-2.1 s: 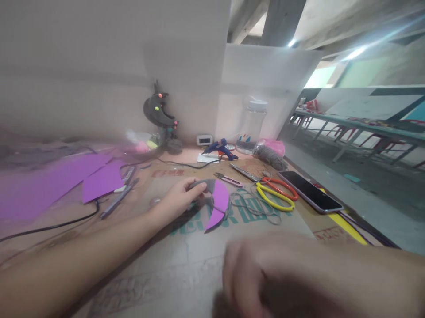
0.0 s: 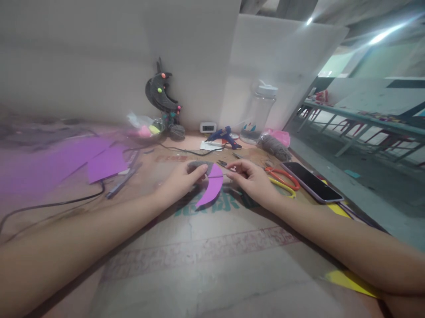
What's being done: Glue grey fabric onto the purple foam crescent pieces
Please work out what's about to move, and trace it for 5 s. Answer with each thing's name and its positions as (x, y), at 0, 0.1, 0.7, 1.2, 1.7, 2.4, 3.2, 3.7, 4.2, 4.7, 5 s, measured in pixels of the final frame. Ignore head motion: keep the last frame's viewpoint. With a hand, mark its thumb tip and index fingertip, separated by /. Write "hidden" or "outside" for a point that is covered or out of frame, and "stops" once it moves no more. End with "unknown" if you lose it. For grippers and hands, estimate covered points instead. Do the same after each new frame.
purple foam crescent with grey covering: (214, 179) (215, 179) (217, 185) (219, 191) (220, 195) (219, 195) (218, 192) (219, 197) (219, 194) (218, 190) (218, 190)
left hand: (207, 167)/(205, 179) (207, 166)/(205, 178) (213, 173)/(209, 184) (216, 179)/(211, 191) (218, 183)/(213, 193) (217, 182)/(213, 192) (217, 179)/(210, 190) (218, 185)/(211, 196) (218, 181)/(210, 192) (215, 177)/(209, 188) (216, 177)/(210, 188)
right hand: (228, 174)/(227, 170) (227, 175)/(226, 171) (228, 172)/(228, 175) (228, 173)/(227, 176) (227, 175)/(226, 178) (225, 184)/(221, 181) (225, 180)/(223, 185) (224, 180)/(223, 186) (225, 177)/(223, 183) (233, 168)/(230, 167) (229, 176)/(224, 168)

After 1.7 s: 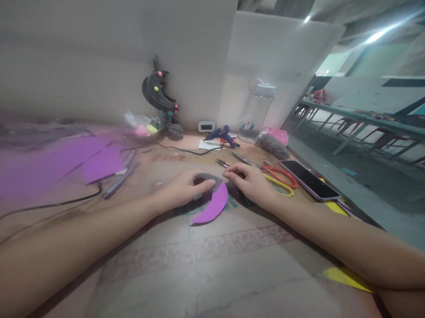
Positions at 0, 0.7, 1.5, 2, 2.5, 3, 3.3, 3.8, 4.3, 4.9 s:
right hand: (225, 174)/(225, 177) (224, 183)/(219, 180) (223, 179)/(221, 184) (223, 179)/(221, 185) (223, 176)/(221, 182) (231, 167)/(228, 166) (227, 175)/(222, 167) (223, 177)/(219, 173) (226, 174)/(223, 171) (218, 182)/(220, 187)

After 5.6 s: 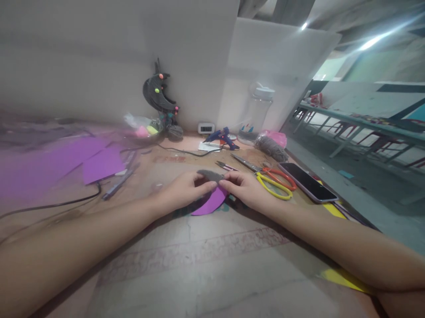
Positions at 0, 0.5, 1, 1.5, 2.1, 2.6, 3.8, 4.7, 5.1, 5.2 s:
thin grey cord: (221, 181) (221, 182) (227, 174) (223, 175) (225, 174) (225, 173) (222, 177) stops
right hand: (218, 182)/(223, 189) (219, 183)/(224, 193) (226, 173)/(228, 174) (222, 178)/(217, 170) (222, 179)/(218, 170) (222, 175)/(225, 179) (220, 178)/(220, 182) stops

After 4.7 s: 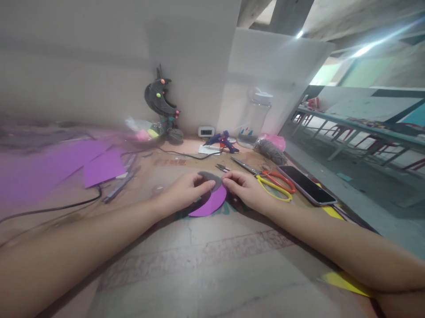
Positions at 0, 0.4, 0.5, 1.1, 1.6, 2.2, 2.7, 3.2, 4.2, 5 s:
blue hot glue gun: (222, 140) (222, 140) (222, 140) (222, 140) (222, 140) (222, 140) (222, 140) (222, 140) hidden (247, 136)
purple foam crescent with grey covering: (216, 193) (216, 194) (216, 194) (216, 192) (216, 192) (214, 189) stops
thin grey cord: (224, 179) (223, 179) (223, 179) (225, 179) (225, 179) (225, 179) (224, 182) (226, 182) (241, 191) (241, 191)
left hand: (215, 183)/(210, 194) (215, 183)/(209, 195) (215, 183)/(208, 194) (215, 179)/(207, 193) (215, 180)/(207, 192) (214, 176)/(208, 187) (212, 175)/(206, 182) (213, 177)/(212, 178) stops

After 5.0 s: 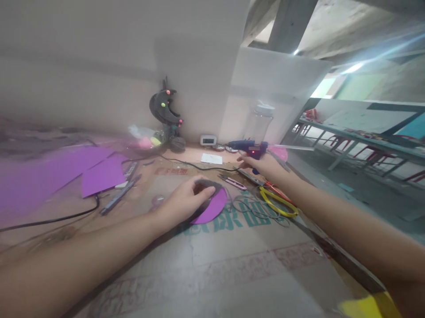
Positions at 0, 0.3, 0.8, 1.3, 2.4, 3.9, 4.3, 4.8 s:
blue hot glue gun: (250, 148) (265, 177) (260, 190) (259, 193) (257, 193) (239, 153) (225, 150) (227, 151)
right hand: (241, 158)/(239, 160) (251, 184)/(250, 184) (247, 196)/(251, 195) (248, 199)/(253, 199) (247, 199)/(251, 199) (234, 159)/(235, 157) (225, 156)/(226, 153) (235, 163)/(235, 162)

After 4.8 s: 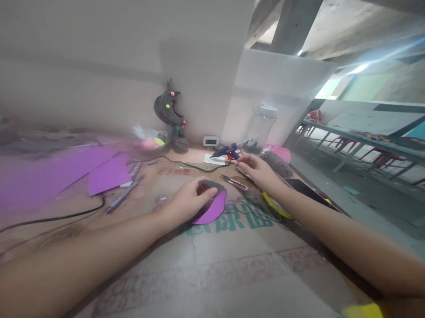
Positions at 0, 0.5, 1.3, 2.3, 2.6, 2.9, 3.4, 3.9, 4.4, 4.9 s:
purple foam crescent with grey covering: (218, 201) (216, 198) (220, 206) (221, 206) (216, 195) (216, 195) (218, 193) (222, 187) (223, 183) (225, 180)
thin grey cord: (251, 209) (228, 201) (231, 189) (229, 189) (235, 185) (227, 196) hidden hidden hidden hidden
left hand: (217, 189)/(217, 187) (215, 184)/(214, 183) (219, 194)/(217, 199) (220, 195)/(216, 200) (215, 183)/(211, 190) (215, 182)/(209, 191) (215, 182)/(210, 186) (218, 187)/(216, 189) (213, 183)/(209, 192) (209, 181)/(208, 189)
right hand: (238, 164)/(238, 163) (222, 197)/(217, 185) (230, 185)/(230, 188) (228, 187)/(227, 190) (236, 180)/(235, 176) (225, 197)/(226, 198) (226, 197)/(227, 199) (232, 193)/(232, 192) (230, 195)/(228, 193) (233, 187)/(236, 186)

